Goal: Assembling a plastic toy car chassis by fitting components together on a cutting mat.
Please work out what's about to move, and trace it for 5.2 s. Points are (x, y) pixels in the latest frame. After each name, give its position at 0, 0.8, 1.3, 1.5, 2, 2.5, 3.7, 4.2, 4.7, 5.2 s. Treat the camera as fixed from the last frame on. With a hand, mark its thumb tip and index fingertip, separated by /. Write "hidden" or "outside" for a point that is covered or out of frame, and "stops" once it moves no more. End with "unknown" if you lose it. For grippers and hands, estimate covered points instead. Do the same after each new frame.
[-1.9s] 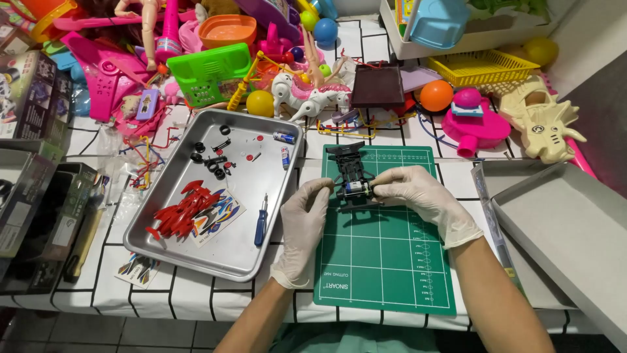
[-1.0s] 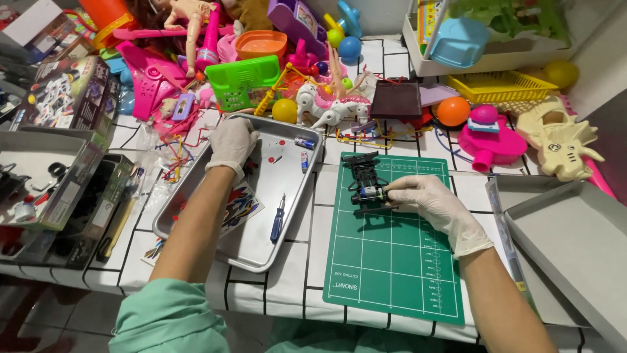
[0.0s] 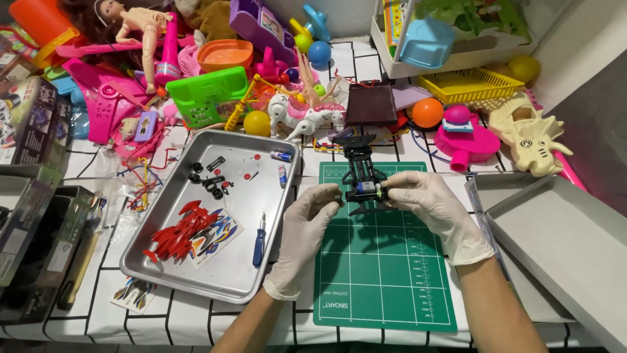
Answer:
black toy car chassis: (362, 175) (353, 188) (353, 190) (354, 194) (354, 195) (353, 191) (353, 194) stops
small black wheel: (339, 200) (338, 208) (339, 211) (339, 216) (341, 218) (340, 211) (339, 215) stops
left hand: (339, 205)/(338, 183) (340, 209)/(339, 198) (340, 209)/(342, 201) (341, 213)/(341, 206) (342, 215)/(341, 208) (340, 210)/(341, 201) (340, 210)/(344, 205) stops
right hand: (386, 193)/(382, 180) (380, 205)/(375, 190) (380, 211)/(375, 195) (382, 214)/(377, 196) (383, 214)/(378, 198) (380, 209)/(375, 192) (379, 212)/(373, 195) stops

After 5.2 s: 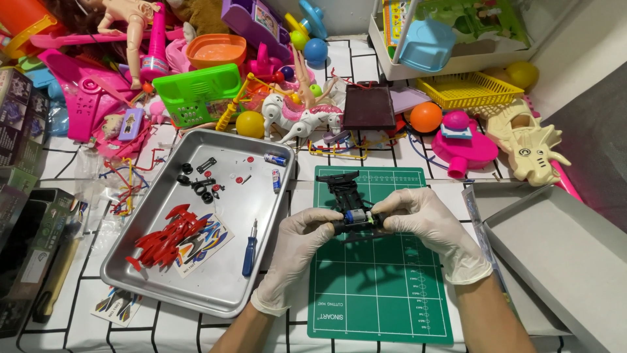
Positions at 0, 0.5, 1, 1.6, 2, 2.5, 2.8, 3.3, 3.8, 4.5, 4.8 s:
small black wheel: (337, 227) (339, 229) (339, 232) (336, 220) (337, 220) (334, 218) (334, 219) (336, 211) (334, 215) stops
left hand: (338, 223)/(338, 214) (341, 226)/(340, 215) (341, 225)/(340, 217) (337, 223)/(332, 208) (339, 225)/(332, 210) (337, 222)/(330, 208) (336, 224)/(330, 208) (339, 215)/(333, 197) (336, 220)/(329, 204) stops

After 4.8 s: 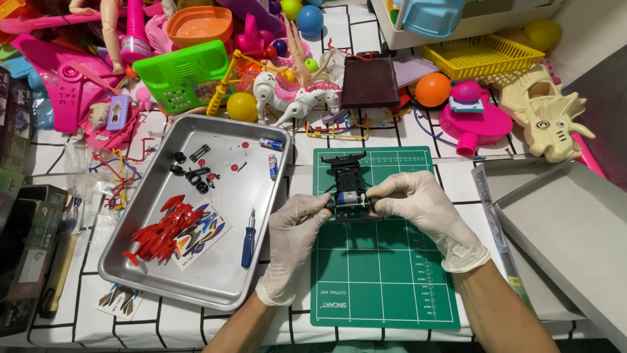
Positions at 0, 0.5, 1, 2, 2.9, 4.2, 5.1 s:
long black plastic cover piece: (198, 172) (198, 172) (198, 172) (198, 172) (198, 172) hidden (365, 196)
left hand: (336, 211)/(327, 194) (334, 205)/(327, 187) (331, 200)/(334, 189) (330, 209)/(328, 197) (340, 213)/(334, 193) (196, 166)/(197, 160) (363, 192)/(369, 187)
right hand: (371, 207)/(368, 191) (371, 202)/(368, 186) (373, 200)/(366, 186) (363, 207)/(362, 196) (370, 211)/(367, 198) (382, 215)/(369, 201) (385, 204)/(381, 189)

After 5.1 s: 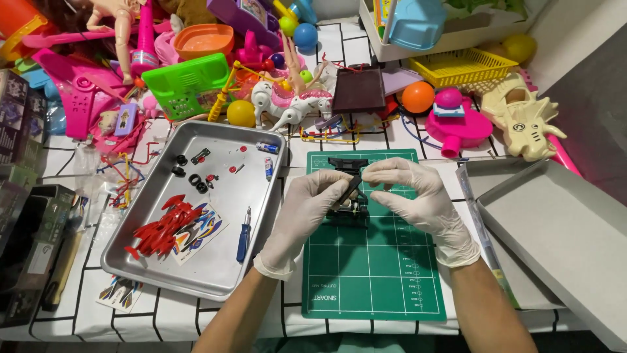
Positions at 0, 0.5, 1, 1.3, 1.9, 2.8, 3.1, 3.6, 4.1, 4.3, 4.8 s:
long black plastic cover piece: (351, 187) (348, 195) (347, 185) (338, 183) (330, 180) (336, 171) stops
left hand: (349, 184)/(355, 179) (353, 189)/(358, 189) (342, 183)/(346, 182) (339, 182)/(336, 175) (328, 175)/(329, 162) (346, 197)/(332, 171) (346, 196)/(331, 172) (347, 197)/(330, 176) (346, 198)/(326, 176) (337, 188)/(320, 173) (342, 192)/(332, 175)
right hand: (370, 195)/(365, 180) (367, 191)/(359, 187) (368, 185)/(362, 182) (359, 188)/(354, 184) (350, 190)/(343, 173) (351, 173)/(343, 165) (351, 173)/(344, 165) stops

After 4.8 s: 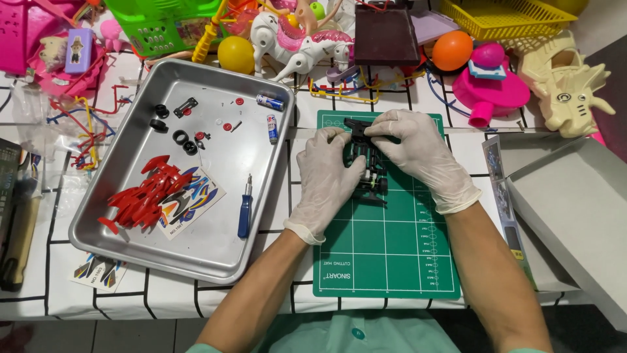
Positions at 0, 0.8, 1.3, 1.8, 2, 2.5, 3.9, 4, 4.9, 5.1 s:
black toy car chassis: (366, 162) (369, 159) (377, 166) (373, 171) (373, 171) (371, 173) (373, 166) (367, 164) (356, 181) (338, 133)
long black plastic cover piece: (361, 138) (365, 139) (376, 142) (374, 145) (374, 145) (373, 147) (413, 107) (410, 113) (390, 139) (386, 145)
left hand: (360, 161)/(348, 140) (359, 160)/(351, 128) (377, 153)/(381, 135) (360, 137)/(371, 150) (365, 136)/(372, 151) (363, 141)/(367, 155) (358, 127)/(376, 149) (352, 129)/(366, 149) (329, 120)/(337, 139) (324, 122)/(333, 135)
right hand: (371, 139)/(365, 136) (375, 136)/(367, 134) (385, 137)/(385, 140) (385, 144)/(383, 146) (383, 143)/(380, 144) (383, 145)/(381, 147) (422, 120)/(421, 106) (421, 126)/(418, 111) (251, 134)/(240, 129) (214, 140)/(198, 127)

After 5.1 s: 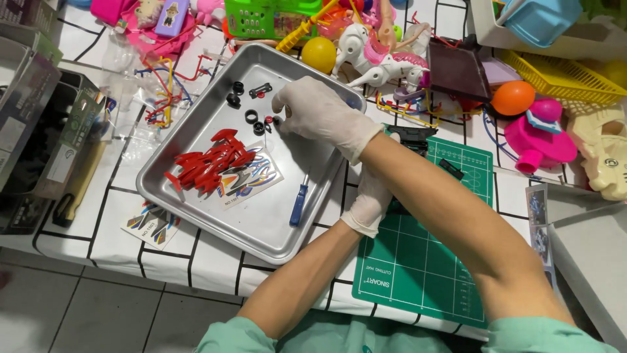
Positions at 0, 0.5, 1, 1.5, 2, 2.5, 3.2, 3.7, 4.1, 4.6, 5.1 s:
black toy car chassis: (409, 147) (409, 182) (423, 185) (428, 183) (427, 184) (427, 185) (427, 184) (428, 183) (424, 184) stops
tiny black plastic part: (277, 121) (295, 115) (457, 153) (444, 162) (443, 163) (442, 164) (438, 163) (437, 162) (435, 162) (431, 160) (430, 157)
left hand: (397, 135)/(401, 148) (403, 125)/(412, 132) (412, 154)/(418, 174) (421, 152)/(432, 172) (419, 152)/(428, 177) (420, 152)/(428, 178) (420, 150)/(426, 178) (422, 149)/(429, 177) (417, 152)/(427, 177) (415, 150)/(424, 177) (413, 150)/(427, 171)
right hand: (286, 128)/(274, 112) (299, 118)/(284, 111) (463, 158)/(462, 145) (448, 165)/(446, 154) (447, 164)/(445, 156) (449, 164)/(444, 157) (447, 162)/(446, 160) (444, 160)/(441, 157) (444, 162)/(442, 158) (440, 162)/(439, 158) (434, 156)/(436, 153)

